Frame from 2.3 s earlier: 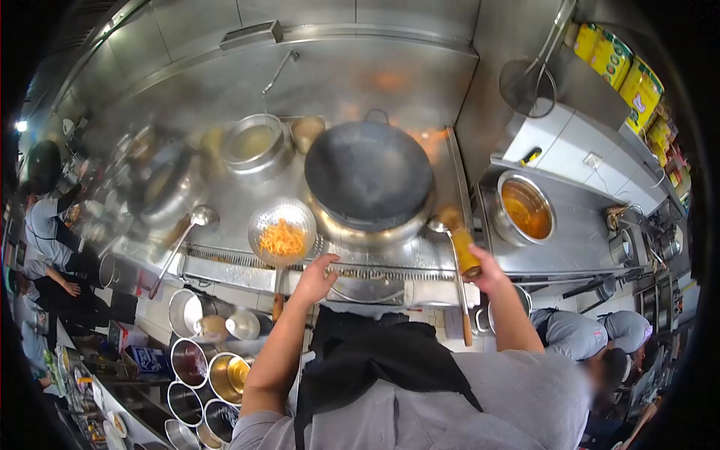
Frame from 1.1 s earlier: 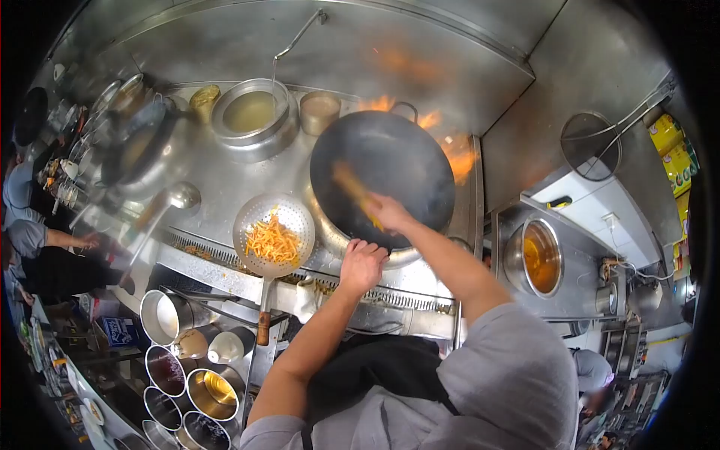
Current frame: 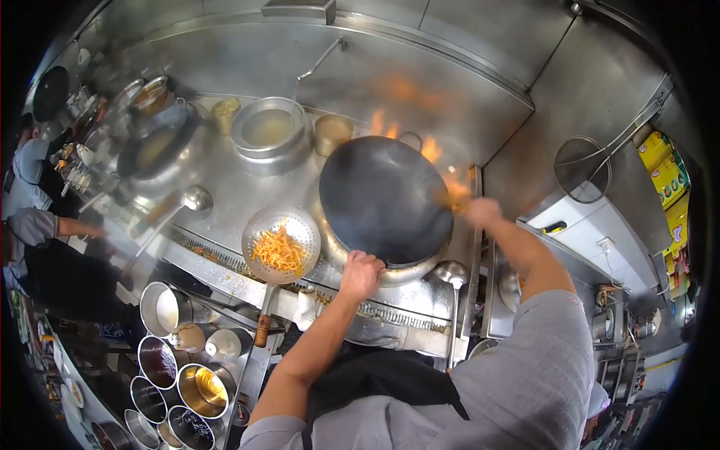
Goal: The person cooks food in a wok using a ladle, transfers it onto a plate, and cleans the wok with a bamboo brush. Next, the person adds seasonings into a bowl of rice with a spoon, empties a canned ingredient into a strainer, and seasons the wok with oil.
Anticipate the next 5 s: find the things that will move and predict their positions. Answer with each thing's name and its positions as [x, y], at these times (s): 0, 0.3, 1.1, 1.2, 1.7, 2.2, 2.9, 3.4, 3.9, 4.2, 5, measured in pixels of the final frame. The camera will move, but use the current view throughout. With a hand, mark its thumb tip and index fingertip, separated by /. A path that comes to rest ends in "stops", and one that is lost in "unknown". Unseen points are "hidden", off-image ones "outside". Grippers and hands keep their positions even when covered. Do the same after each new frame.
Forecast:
bamboo wok brush: [456, 200] [411, 167] [436, 302] [427, 307] [427, 320] [427, 320] [427, 320] [427, 320] [426, 314] [429, 319] [374, 204]
steel ladle with wooden grip: [454, 313] [454, 313] [454, 313] [454, 313] [448, 327] [450, 318] [437, 304] [430, 297] [448, 285] stops
left hand: [381, 270]/[380, 270] [377, 266]/[376, 265] [370, 292]/[380, 264] [370, 298]/[381, 269] [296, 403]/[292, 391] outside/[305, 444] outside outside outside [283, 426]/[284, 420] [388, 269]/[388, 264]
right hand: [459, 215]/[464, 208] [412, 182]/[419, 181] [427, 327]/[442, 313] [420, 332]/[436, 317] [447, 376]/[461, 365] [453, 396]/[457, 385] [472, 393]/[476, 380] [469, 376]/[475, 360] [418, 342]/[432, 328] [433, 333]/[429, 336] [383, 213]/[385, 208]

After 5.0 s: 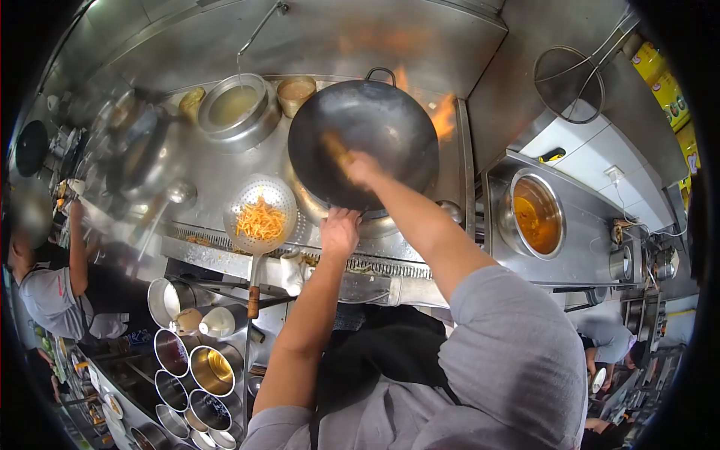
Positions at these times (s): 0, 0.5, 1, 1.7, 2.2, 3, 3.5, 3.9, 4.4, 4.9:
bamboo wok brush: [340, 154] [495, 156] [424, 273] stops
steel ladle with wooden grip: [452, 216] [452, 216] [460, 249] [460, 247] [526, 228] [482, 199] [386, 171] [398, 159] [376, 169] [397, 186]
white folded cloth: [291, 271] [291, 271] [291, 271] [292, 273] [287, 262] [285, 259] [252, 317] [250, 312] stops
left hand: [359, 219]/[358, 214] [355, 234]/[356, 217] [341, 314]/[346, 294] [291, 310]/[286, 289] [288, 289]/[279, 270] [295, 276]/[278, 259] [222, 338]/[239, 315] [232, 323]/[241, 313] [239, 319]/[244, 310] [242, 314]/[251, 303]
right hand: [345, 162]/[349, 156] [490, 184]/[505, 173] [453, 333]/[475, 323] [437, 361]/[452, 349] [523, 311]/[532, 293] [509, 302]/[504, 284] [377, 238]/[390, 214] [393, 229]/[402, 196] [387, 228]/[383, 207] [413, 257]/[413, 230]

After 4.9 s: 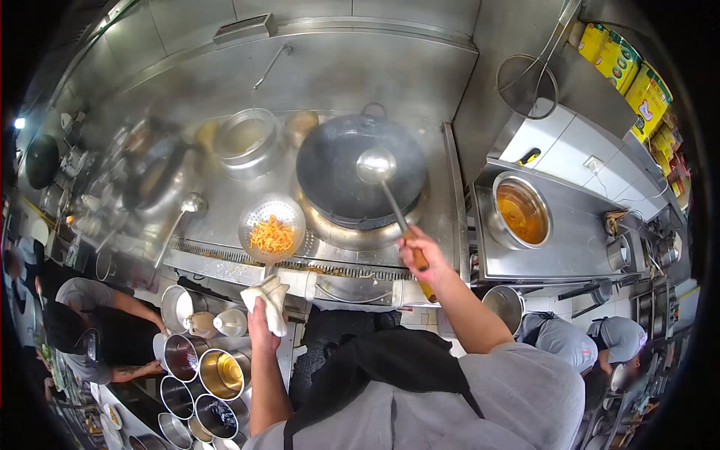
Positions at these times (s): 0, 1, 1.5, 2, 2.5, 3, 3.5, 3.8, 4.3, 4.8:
black wok: [361, 171] [361, 171] [364, 173] [363, 178] [378, 187] [408, 187] [458, 188] [463, 177] [500, 173] [508, 160]
steel ladle with wooden grip: [395, 207] [408, 191] [424, 227] [408, 229] [444, 252] [533, 254] [566, 242] [571, 248] [564, 254] [562, 256]
white folded cloth: [267, 303] [333, 229] [349, 228] [354, 237] [371, 246] [419, 245] [474, 249] [475, 240] [515, 241] [517, 225]
left hand: [259, 297]/[267, 290] [324, 212]/[334, 222] [351, 208]/[355, 215] [358, 224]/[359, 225] [370, 228]/[378, 234] [421, 229]/[426, 230] [478, 236]/[485, 236] [485, 228]/[483, 223] [529, 238]/[521, 230] [532, 228]/[510, 221]
right hand: [407, 241]/[406, 224] [416, 240]/[416, 209] [454, 294]/[456, 261] [434, 291]/[439, 259] [469, 289]/[460, 261] [537, 298]/[544, 267] [557, 289]/[569, 263] [561, 294]/[571, 268] [551, 297]/[561, 272] [549, 301]/[558, 275]

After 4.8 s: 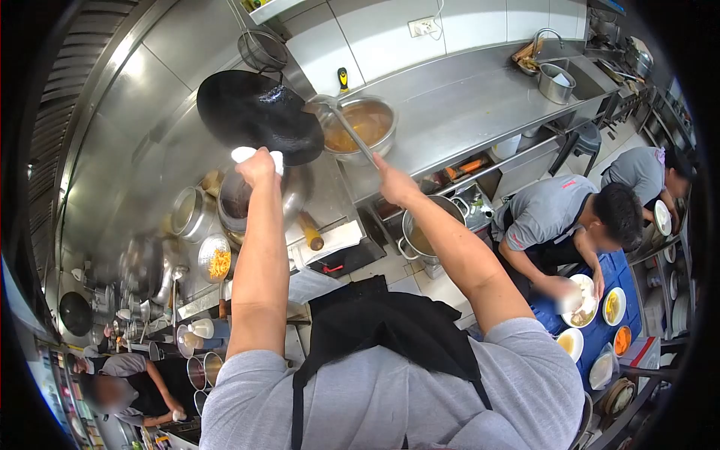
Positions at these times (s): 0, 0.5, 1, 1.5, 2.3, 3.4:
black wok: [260, 117] [257, 154] [237, 193] [227, 192] [218, 198] [218, 198]
steel ladle with wooden grip: [354, 136] [373, 140] [336, 137] [240, 169] [218, 171] outside
white folded cloth: [258, 159] [253, 192] [244, 228] [233, 229] [235, 279] hidden
left hand: [263, 151]/[250, 162] [249, 183]/[250, 183] [237, 218]/[241, 217] [227, 222]/[235, 223] [237, 281]/[228, 277] outside
right hand: [385, 184]/[378, 154] [389, 181]/[395, 153] [349, 174]/[362, 152] [250, 191]/[258, 174] [237, 177]/[240, 166] [191, 439]/[194, 443]

